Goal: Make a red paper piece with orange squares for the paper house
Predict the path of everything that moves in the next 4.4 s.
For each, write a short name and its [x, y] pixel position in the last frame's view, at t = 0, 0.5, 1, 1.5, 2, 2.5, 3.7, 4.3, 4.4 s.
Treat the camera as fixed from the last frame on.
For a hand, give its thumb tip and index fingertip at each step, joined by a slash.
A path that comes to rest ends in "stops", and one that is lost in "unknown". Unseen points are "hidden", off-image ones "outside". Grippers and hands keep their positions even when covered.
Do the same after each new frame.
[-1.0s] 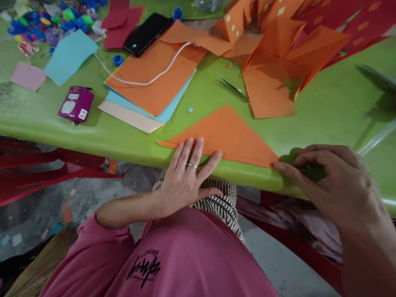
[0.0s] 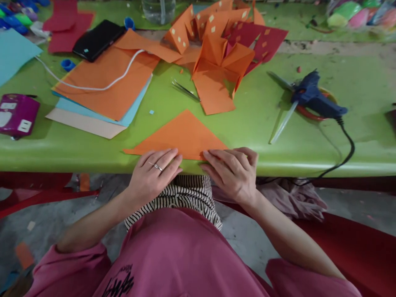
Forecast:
orange folded paper triangle: [184, 139] [183, 135] [185, 133] [183, 132] [182, 130] [184, 133] [183, 128] [184, 123] [184, 122]
left hand: [178, 168]/[182, 156] [177, 154]/[178, 153] [164, 147]/[158, 149] [132, 144]/[127, 146] [169, 161]/[184, 145] [185, 173]/[184, 146] [195, 174]/[191, 140] [198, 170]/[194, 136] [198, 170]/[195, 136]
right hand: [204, 162]/[201, 153] [208, 154]/[201, 153] [205, 148]/[210, 150] [203, 145]/[214, 148] [201, 146]/[213, 148] [211, 145]/[219, 149] [214, 144]/[211, 143] [212, 140]/[211, 137] [211, 141]/[208, 134]

